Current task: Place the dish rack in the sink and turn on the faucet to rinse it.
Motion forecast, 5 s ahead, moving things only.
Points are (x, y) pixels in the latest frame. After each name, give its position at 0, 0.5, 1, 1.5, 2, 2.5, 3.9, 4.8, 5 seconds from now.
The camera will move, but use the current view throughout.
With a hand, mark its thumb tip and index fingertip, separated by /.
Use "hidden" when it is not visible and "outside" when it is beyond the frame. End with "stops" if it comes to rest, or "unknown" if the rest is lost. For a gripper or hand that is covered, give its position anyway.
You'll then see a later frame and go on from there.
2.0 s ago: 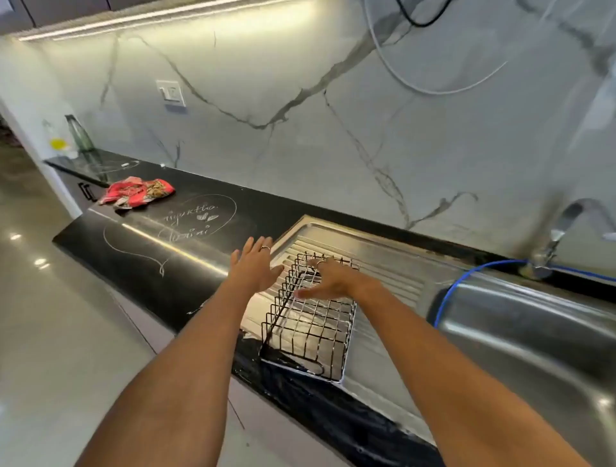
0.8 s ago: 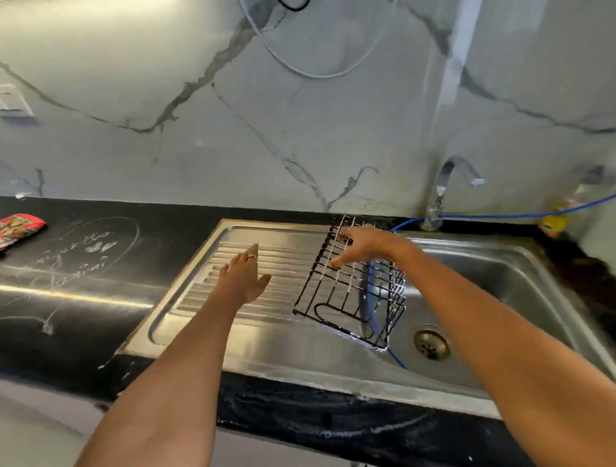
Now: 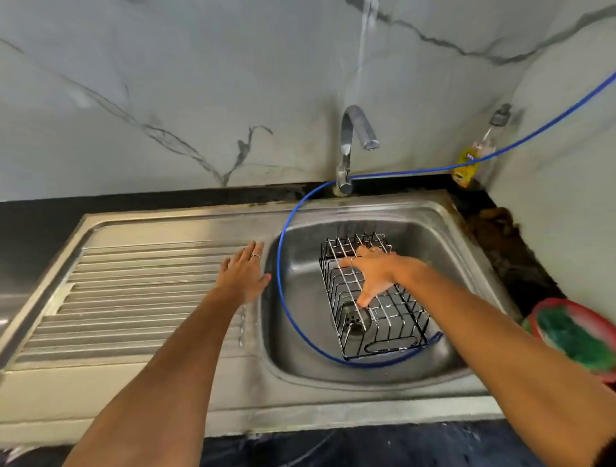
black wire dish rack: (373, 299) (367, 306) (371, 314) (371, 314) (371, 314) (372, 313) (366, 309) stops
left hand: (269, 272)/(259, 238) (277, 277)/(267, 246) (308, 259)/(299, 228) (305, 267)/(294, 237) (332, 277)/(326, 249) (365, 328)/(352, 285) (355, 313)/(333, 266) (354, 314)/(329, 277) (356, 318)/(331, 278)
right hand: (362, 308)/(341, 259) (369, 325)/(339, 280) (350, 306)/(339, 278) (316, 196)/(328, 167) (339, 202)/(344, 217) (343, 205)/(354, 224) (335, 252)/(333, 254) (344, 264)/(347, 246) (344, 284)/(338, 263)

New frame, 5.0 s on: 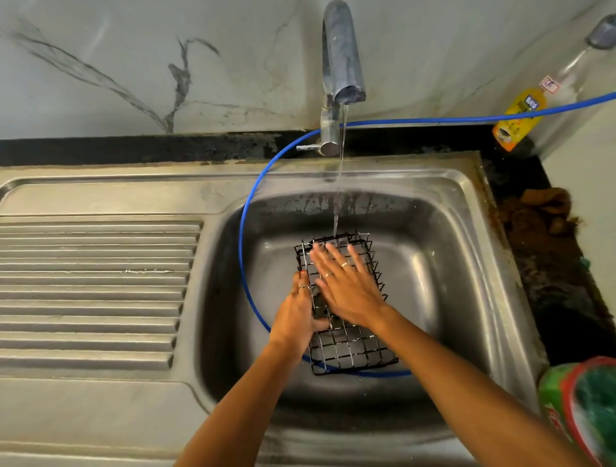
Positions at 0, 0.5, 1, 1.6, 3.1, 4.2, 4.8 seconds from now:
black wire dish rack: (345, 304) (346, 305) (349, 307) (355, 278) (348, 284) (328, 269) (325, 282)
left hand: (329, 320)/(304, 266) (329, 319)/(303, 269) (324, 325)/(300, 272) (334, 235)/(287, 244) (339, 248)/(346, 215) (299, 244)/(316, 235) (339, 216)/(308, 193)
right hand: (318, 278)/(315, 249) (332, 262)/(326, 240) (341, 243)/(360, 232) (323, 182)/(330, 178) (318, 197)/(340, 159) (354, 137)/(349, 156) (334, 141)/(332, 148)

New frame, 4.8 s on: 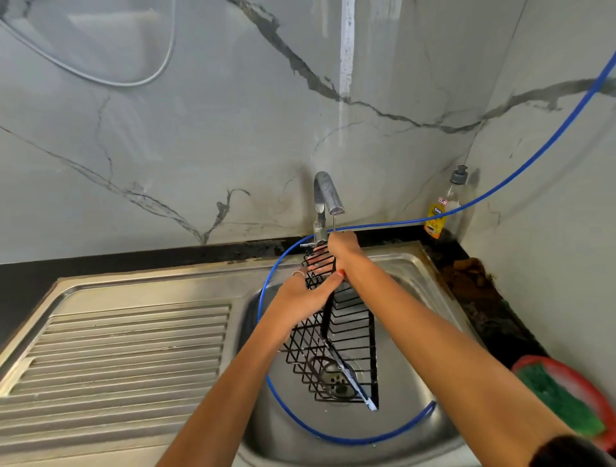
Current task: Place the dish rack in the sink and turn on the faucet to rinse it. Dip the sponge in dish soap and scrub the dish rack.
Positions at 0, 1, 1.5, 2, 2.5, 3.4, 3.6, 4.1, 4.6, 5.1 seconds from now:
black wire dish rack: (333, 332) (324, 308) (311, 321) (326, 321) (348, 335) (359, 358) (357, 362) (363, 369) stops
green scrub sponge: (561, 398) (561, 398) (561, 398) (561, 398) (561, 398) (561, 398) (539, 393) (546, 397) (540, 389) (532, 378)
left hand: (340, 267)/(318, 263) (285, 291)/(284, 292) (269, 311)/(268, 306) (290, 311)/(279, 303) (318, 309)/(304, 306) (344, 329)/(315, 323) (340, 331)/(314, 330) (347, 337)/(321, 337) stops
right hand: (328, 236)/(326, 241) (328, 225)/(325, 235) (304, 243)/(316, 229) (316, 229)/(323, 242) (307, 279)/(314, 305) (545, 369)/(531, 371) (536, 404)/(530, 370) (530, 395)/(531, 370) (529, 397)/(530, 377) (542, 391)/(541, 374)

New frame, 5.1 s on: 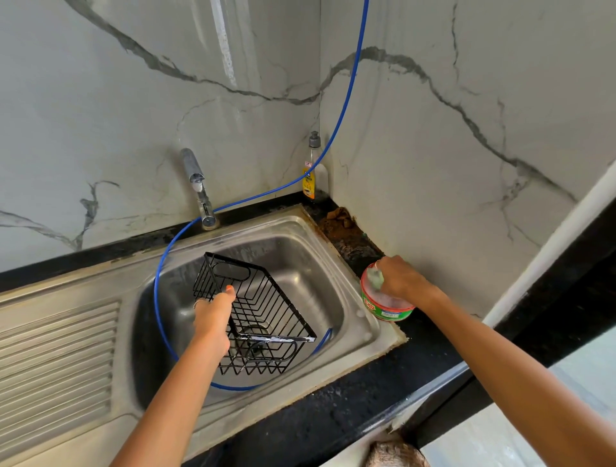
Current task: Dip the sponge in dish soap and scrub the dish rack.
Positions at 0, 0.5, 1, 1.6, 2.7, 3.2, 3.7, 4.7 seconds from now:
black wire dish rack: (253, 314) (249, 310) (252, 299) (259, 292) (232, 303) (213, 307) (203, 304) (225, 286)
green scrub sponge: (376, 277) (382, 245) (378, 243) (373, 255) (199, 259) (229, 270) (220, 252) (198, 241)
left hand: (231, 289)/(214, 299) (225, 286)/(208, 295) (219, 277)/(204, 287) (222, 274)/(209, 282) (219, 299)/(188, 275) (233, 302)/(187, 265) (222, 293)/(177, 261) (200, 264)/(187, 270)
right hand: (381, 284)/(382, 273) (395, 250)/(393, 245) (381, 246)/(376, 245) (383, 257)/(375, 257) (192, 261)/(186, 247) (221, 268)/(213, 266) (216, 258)/(208, 256) (211, 247)/(182, 242)

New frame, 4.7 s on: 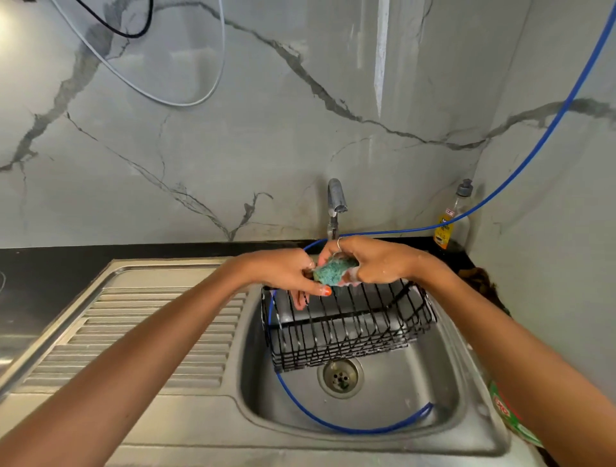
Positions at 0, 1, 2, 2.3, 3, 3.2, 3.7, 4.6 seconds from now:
black wire dish rack: (345, 323) (335, 320) (320, 305) (326, 317) (310, 320) (310, 317) (312, 316) (325, 299)
green scrub sponge: (334, 272) (360, 243) (343, 262) (319, 334) (326, 332) (323, 332) (329, 347) (367, 330)
left hand: (328, 293)/(315, 295) (325, 275)/(324, 305) (302, 276)/(308, 302) (313, 293)/(313, 320) (294, 292)/(294, 310) (291, 290)/(291, 309) (296, 289)/(295, 312) (279, 287)/(287, 301)
right hand: (342, 280)/(319, 267) (383, 251)/(356, 231) (366, 272)/(344, 249) (332, 357)/(321, 332) (352, 344)/(331, 325) (338, 341)/(327, 327) (339, 362)/(323, 346) (365, 294)/(375, 292)

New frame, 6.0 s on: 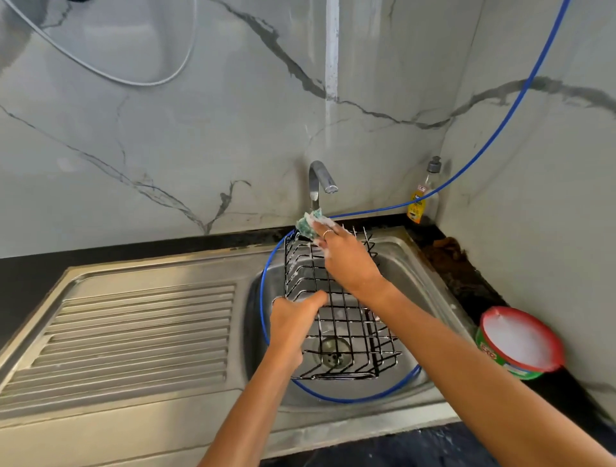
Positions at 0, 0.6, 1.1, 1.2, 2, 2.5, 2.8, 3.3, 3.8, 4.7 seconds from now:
black wire dish rack: (337, 306) (344, 305) (338, 307) (342, 305) (346, 292) (354, 291) (347, 267) (361, 273) (372, 268) (341, 264)
green scrub sponge: (310, 225) (355, 225) (352, 241) (354, 233) (320, 253) (354, 257) (368, 277) (377, 295) (404, 254) (366, 278)
left hand: (325, 296)/(311, 304) (333, 298)/(314, 300) (326, 298)/(317, 301) (331, 301)/(323, 304) (334, 281)/(330, 289) (344, 283)/(338, 288) (354, 259)/(333, 274) (372, 265)/(337, 279) (364, 259)/(379, 272) (327, 263)/(361, 263)
right hand: (327, 242)/(314, 216) (384, 245)/(358, 220) (381, 255)/(352, 234) (385, 248)/(358, 228) (347, 271)/(323, 251) (382, 269)/(354, 254) (392, 305)/(366, 286) (417, 346)/(379, 309) (430, 309)/(407, 258) (417, 319)/(371, 275)

